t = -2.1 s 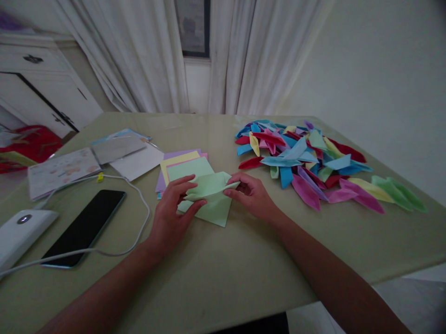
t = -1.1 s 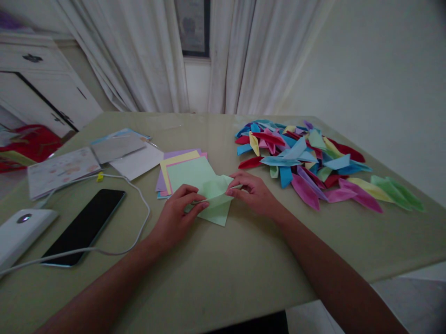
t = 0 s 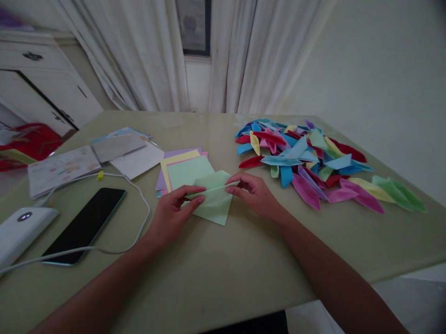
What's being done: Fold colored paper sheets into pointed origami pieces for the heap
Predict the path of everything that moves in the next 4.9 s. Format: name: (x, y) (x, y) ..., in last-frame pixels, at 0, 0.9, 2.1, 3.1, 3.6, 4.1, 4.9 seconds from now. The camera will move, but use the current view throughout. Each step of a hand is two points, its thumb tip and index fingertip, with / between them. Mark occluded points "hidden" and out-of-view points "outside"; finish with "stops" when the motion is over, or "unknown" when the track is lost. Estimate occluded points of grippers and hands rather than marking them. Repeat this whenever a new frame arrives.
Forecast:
left hand: (205, 197)/(205, 191) (201, 193)/(199, 185) (202, 194)/(196, 176) (203, 199)/(201, 194) (206, 201)/(200, 197) (203, 193)/(207, 198) (199, 192)/(200, 190)
right hand: (226, 190)/(227, 187) (225, 186)/(230, 172) (228, 180)/(232, 172) (222, 189)/(220, 188) (230, 179)/(233, 177) (233, 177)/(237, 174) (227, 184)/(229, 188)

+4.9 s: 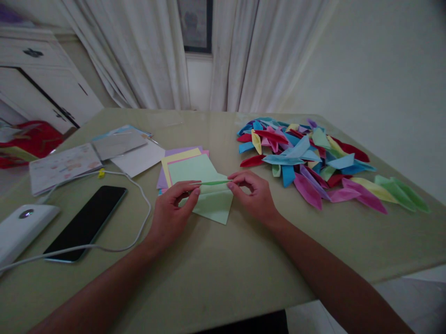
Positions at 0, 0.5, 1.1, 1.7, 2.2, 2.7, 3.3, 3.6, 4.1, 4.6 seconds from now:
light green origami piece: (215, 186) (215, 190) (216, 190) (215, 194) (213, 191) (214, 196) (214, 207) (212, 205) (212, 205) (213, 195)
left hand: (200, 191)/(201, 188) (197, 192)/(205, 187) (202, 193)/(206, 195) (202, 193)/(202, 196) (201, 192)/(199, 193) (206, 198)/(204, 198) (213, 211)/(212, 209) (212, 208)/(211, 205) (210, 206)/(210, 211) (208, 200)/(205, 204)
right hand: (228, 183)/(230, 186) (229, 183)/(231, 184) (228, 184)/(226, 188) (224, 187)/(229, 187) (223, 194)/(224, 187) (222, 197)/(220, 194) (218, 204)/(215, 204) (218, 205)/(216, 203) (215, 210)/(213, 208) (220, 195)/(221, 195)

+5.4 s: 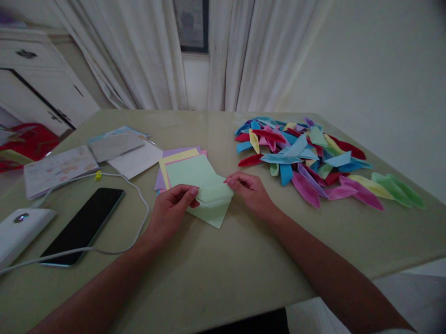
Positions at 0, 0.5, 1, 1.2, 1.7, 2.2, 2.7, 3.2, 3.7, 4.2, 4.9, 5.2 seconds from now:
light green origami piece: (213, 192) (218, 193) (222, 196) (223, 198) (223, 212) (221, 213) (230, 186) (312, 115) (293, 127) stops
pink paper sheet: hidden hidden hidden hidden hidden hidden hidden hidden (198, 154) (180, 162) (175, 152) (179, 142)
left hand: (199, 189)/(199, 195) (204, 193)/(202, 196) (207, 199)/(208, 197) (210, 205)/(208, 204) (219, 228)/(221, 214) (209, 218)/(218, 222) (212, 211)/(201, 174) (215, 227)/(215, 198) (187, 187)/(176, 170) (191, 189)/(177, 171) (188, 186)/(176, 169) (187, 185)/(175, 170)
right hand: (227, 180)/(225, 186) (232, 175)/(229, 182) (234, 175)/(239, 189) (234, 178)/(240, 192) (227, 181)/(235, 198) (229, 198)/(242, 209) (243, 174)/(246, 185) (303, 123)/(310, 119) (199, 160)/(197, 152) (189, 166)/(184, 159) (185, 149)/(183, 149) (187, 131)/(185, 133)

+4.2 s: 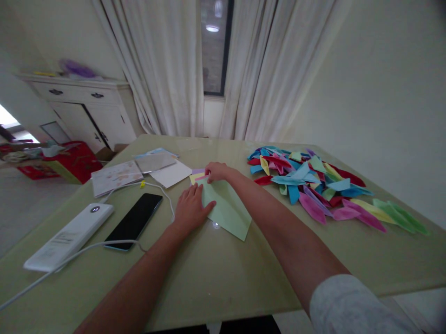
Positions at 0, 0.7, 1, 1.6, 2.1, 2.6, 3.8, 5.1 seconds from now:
pink paper sheet: (203, 178) (202, 170) (207, 162) (231, 166) (233, 189) (234, 195) (233, 202) (235, 198)
left hand: (213, 201)/(201, 186) (211, 198)/(201, 183) (210, 198)/(200, 184) (212, 191)/(201, 169) (220, 193)/(221, 194) (228, 201)/(217, 188) (223, 195)/(223, 202) (215, 192)/(214, 187)
right hand: (210, 183)/(207, 176) (209, 168)/(207, 168) (214, 155)/(212, 156) (248, 160)/(250, 160) (252, 196)/(246, 186) (247, 191)/(246, 195) (245, 196)/(246, 197) (249, 189)/(250, 187)

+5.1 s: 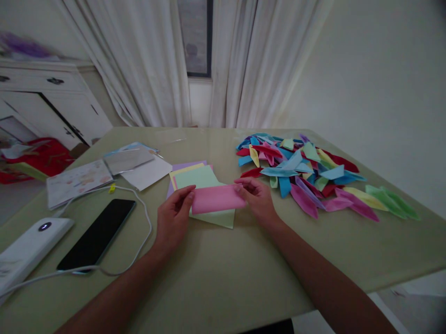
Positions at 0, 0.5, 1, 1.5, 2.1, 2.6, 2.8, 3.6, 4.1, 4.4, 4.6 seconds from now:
pink paper sheet: (217, 199) (221, 201) (221, 201) (222, 201) (223, 202) (222, 242) (218, 262) (215, 235) stops
left hand: (194, 193)/(194, 186) (200, 196)/(199, 194) (199, 196)/(198, 194) (199, 196)/(199, 194) (200, 196)/(200, 194) (209, 208)/(216, 209) (225, 229)/(224, 229) (210, 205)/(210, 206) (211, 205)/(210, 207) (211, 205)/(209, 209) (210, 205)/(209, 203)
right hand: (234, 187)/(235, 183) (236, 186)/(238, 186) (237, 185)/(240, 186) (238, 185)/(240, 187) (239, 184)/(242, 187) (225, 210)/(229, 209) (218, 223)/(223, 222) (222, 211)/(228, 212) stops

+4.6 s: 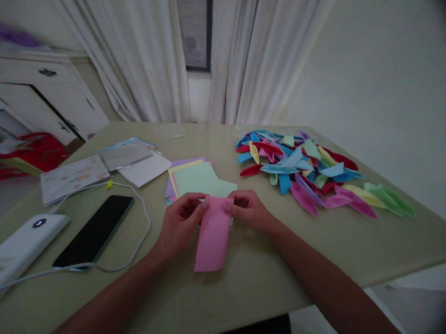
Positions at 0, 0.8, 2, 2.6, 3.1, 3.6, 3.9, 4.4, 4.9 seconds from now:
pink paper sheet: (213, 234) (214, 235) (223, 253) (211, 211) (210, 210) (215, 197) (218, 198) stops
left hand: (209, 202)/(209, 200) (208, 202)/(208, 196) (222, 218)/(219, 220) (196, 191)/(193, 194) (193, 192)/(192, 195) (195, 189)/(193, 189) (196, 191)/(199, 190) (197, 191)/(200, 189) (198, 193)/(203, 191)
right hand: (223, 209)/(227, 211) (223, 208)/(227, 211) (217, 223)/(223, 232) (230, 196)/(227, 192) (226, 202)/(226, 205) (233, 189)/(232, 195) stops

